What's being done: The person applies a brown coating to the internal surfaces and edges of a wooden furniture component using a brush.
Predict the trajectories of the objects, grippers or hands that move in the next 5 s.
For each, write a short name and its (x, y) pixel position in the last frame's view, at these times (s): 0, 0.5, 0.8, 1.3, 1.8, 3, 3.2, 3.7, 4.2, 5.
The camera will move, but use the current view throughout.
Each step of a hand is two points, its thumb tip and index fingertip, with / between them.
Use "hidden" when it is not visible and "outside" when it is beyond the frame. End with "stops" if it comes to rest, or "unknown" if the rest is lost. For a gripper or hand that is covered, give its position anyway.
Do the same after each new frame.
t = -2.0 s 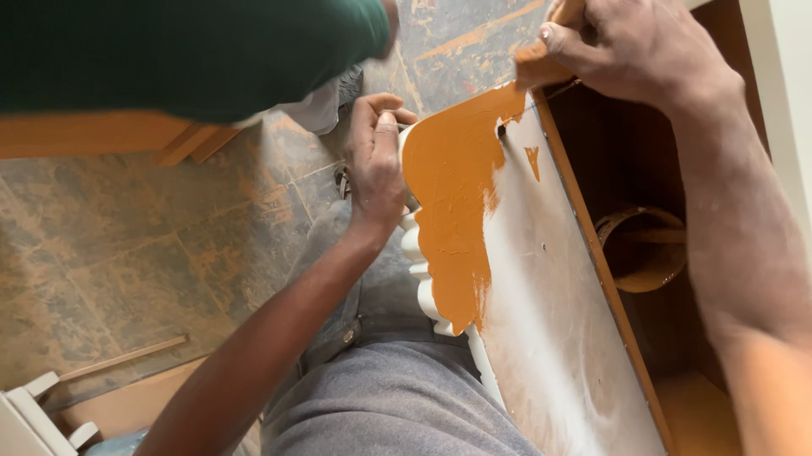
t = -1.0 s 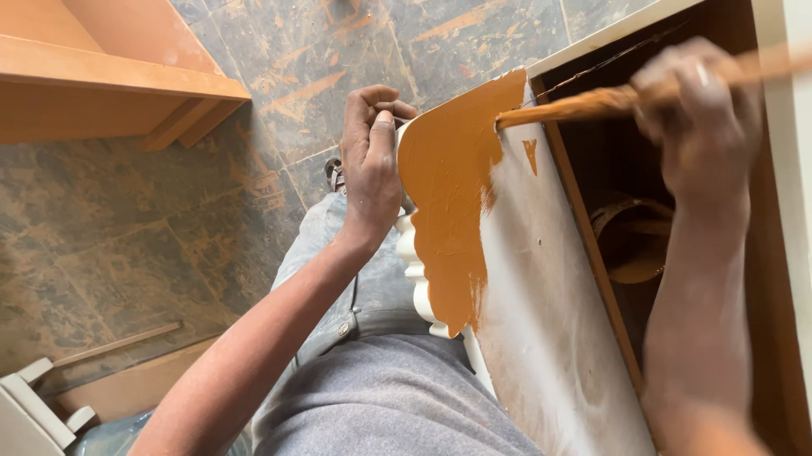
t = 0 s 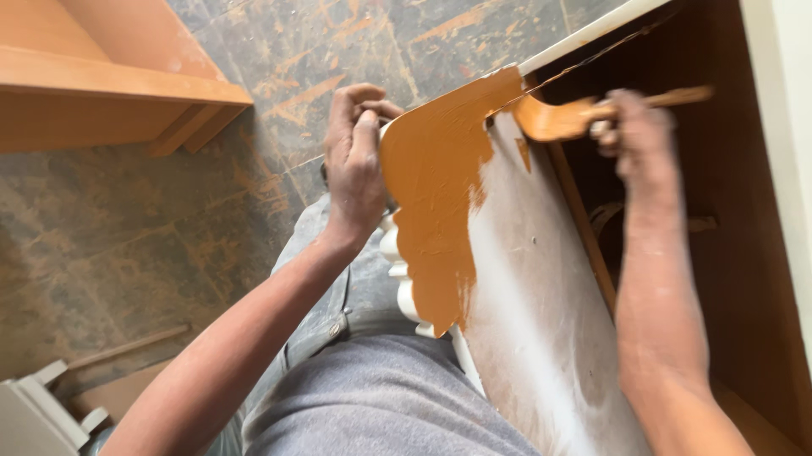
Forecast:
wide paintbrush with wooden handle: (596, 113) (617, 98) (619, 129) (585, 154) (515, 200) (544, 326) (632, 291) (598, 279) (632, 317) (573, 256)
left hand: (364, 113)/(383, 94) (364, 116)/(381, 94) (364, 115)/(382, 93) (365, 114)/(382, 91) (364, 113)/(381, 90) (363, 110)/(376, 86) (364, 112)/(378, 87) (355, 142)/(371, 130) (385, 293)/(385, 272) outside/(474, 447)
right hand: (618, 86)/(605, 100) (641, 87)/(623, 102) (620, 115)/(609, 125) (595, 149)/(580, 149) (517, 210)/(514, 201) (575, 374)/(553, 331) (676, 346)/(643, 310) (645, 289)/(599, 282) (685, 329)/(655, 331) (617, 257)/(606, 245)

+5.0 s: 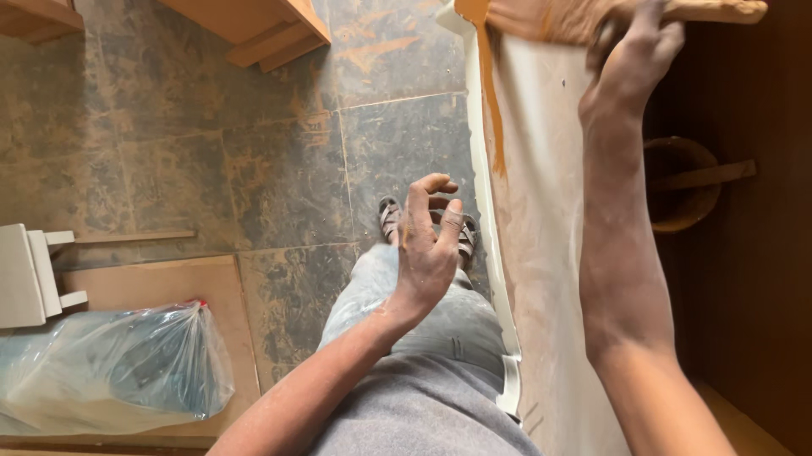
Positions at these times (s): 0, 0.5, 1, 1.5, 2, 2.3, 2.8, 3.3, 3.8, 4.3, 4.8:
wide paintbrush with wooden handle: (603, 15) (609, 97) (612, 176) (593, 46) (643, 289) (615, 124) (661, 322) (627, 297) (635, 244) (647, 344) (577, 227)
left hand: (455, 202)/(449, 180) (467, 200)/(459, 171) (443, 221)/(433, 194) (479, 212)/(473, 183) (426, 221)/(411, 187) (454, 211)/(438, 179) (438, 230)/(425, 197) (445, 247)/(432, 211) (462, 254)/(450, 217) (463, 255)/(453, 220) (445, 249)/(434, 213)
right hand: outside/(639, 9) (649, 71)/(643, 85) (644, 152)/(643, 161) (650, 21)/(629, 36) (662, 236)/(644, 245) (642, 125)/(625, 132) (686, 290)/(666, 298) (655, 287)/(641, 290) (664, 253)/(638, 253) (678, 326)/(658, 327) (636, 251)/(612, 241)

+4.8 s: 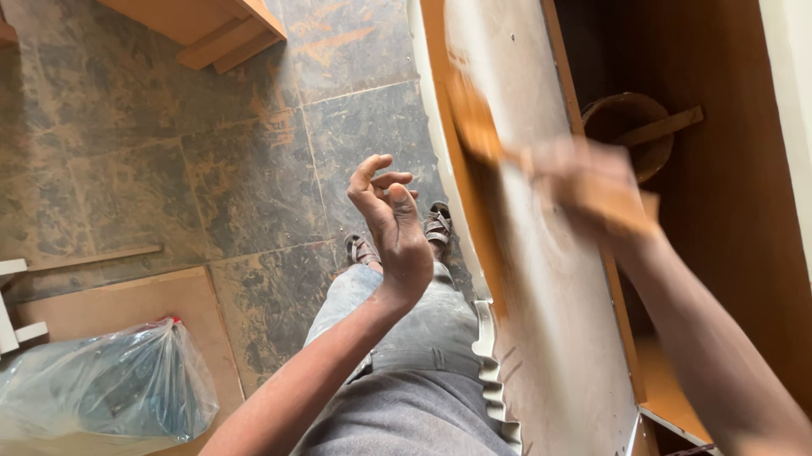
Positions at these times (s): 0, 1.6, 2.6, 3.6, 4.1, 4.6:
wide paintbrush with wooden handle: (527, 158) hidden hidden (663, 202) (646, 192) (576, 170)
left hand: (396, 187)/(383, 157) (386, 93)/(370, 53) (384, 112)/(367, 68) (347, 36)/outside (359, 10)/outside outside
right hand: (583, 171)/(561, 168) outside outside (679, 241)/(672, 222) (660, 245)/(661, 224) (584, 225)/(588, 200)

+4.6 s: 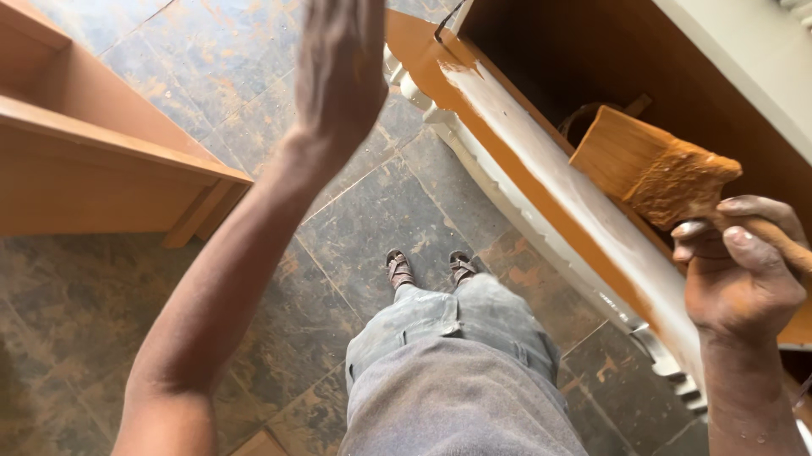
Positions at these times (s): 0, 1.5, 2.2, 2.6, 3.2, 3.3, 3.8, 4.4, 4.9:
wide paintbrush with wooden handle: (698, 203) (610, 160) (602, 162) (661, 158) (635, 158) (640, 170) (760, 185) outside (766, 307)
left hand: (347, 33)/outside (593, 94)/(613, 85) (562, 103)/(607, 88) (567, 89)/(603, 81) (568, 91)/(610, 81) (567, 92)/(606, 85) (628, 154)/(650, 156) (687, 217)/(702, 223) (686, 237)/(729, 209)
right hand: (735, 239)/(725, 221) (602, 160)/(606, 159) (597, 157)/(602, 152) (669, 164)/(673, 157) (636, 180)/(628, 170) (645, 195)/(633, 186) (789, 200)/(786, 195) outside outside/(784, 301)

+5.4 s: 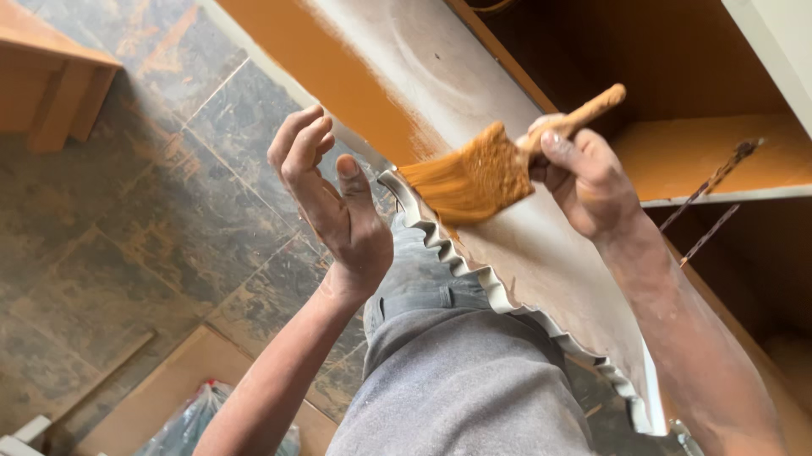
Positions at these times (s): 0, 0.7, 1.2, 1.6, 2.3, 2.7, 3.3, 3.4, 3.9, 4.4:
wide paintbrush with wooden handle: (520, 152) (511, 149) (525, 115) (538, 133) (595, 180) (612, 208) (611, 218) (627, 222) (608, 193) (618, 222)
left hand: (348, 160)/(328, 133) (374, 279)/(357, 261) (407, 274)/(387, 254) (417, 291)/(385, 273) (460, 333)/(427, 309) (496, 351)/(468, 329) (493, 344)/(473, 327) (494, 343)/(474, 327) (539, 387)/(517, 372) (543, 395)/(522, 382)
right hand: (555, 136)/(540, 142) (540, 120)/(525, 127) (553, 98)/(547, 117) (578, 106)/(566, 116) (621, 169)/(603, 175) (641, 202)/(620, 196) (642, 198)/(626, 198) (651, 213)/(633, 206) (658, 177)/(640, 168) (645, 204)/(624, 197)

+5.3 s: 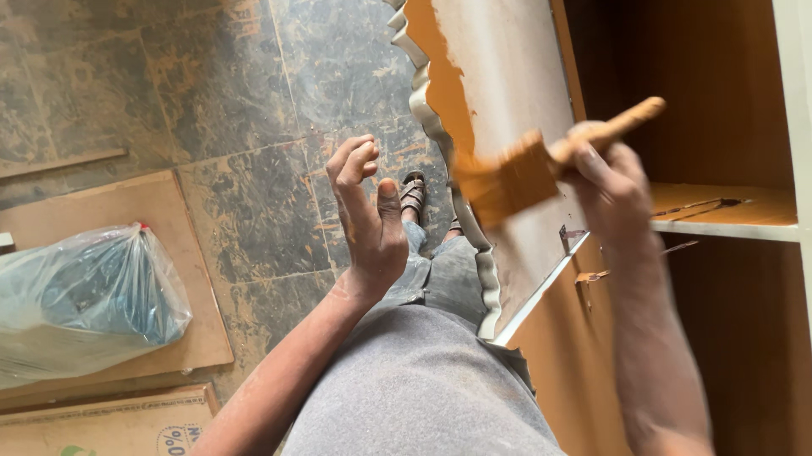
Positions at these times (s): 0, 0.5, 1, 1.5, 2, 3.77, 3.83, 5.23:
wide paintbrush with wooden handle: (552, 158) (573, 89) (607, 140) (666, 189) (759, 175) hidden hidden (604, 230)
cream drop-down cabinet door with fully brown inner face: (571, 374) (571, 374) (571, 374) (571, 374) (630, 431) hidden hidden (760, 386)
left hand: (389, 181)/(372, 146) (411, 181)/(397, 146) (431, 174)/(421, 141) (429, 180)/(415, 145) (573, 380)/(578, 346) unknown
right hand: (594, 141)/(580, 133) (605, 87)/(594, 83) (646, 145)/(640, 135) (717, 179)/(698, 177) outside outside outside (638, 207)/(627, 197)

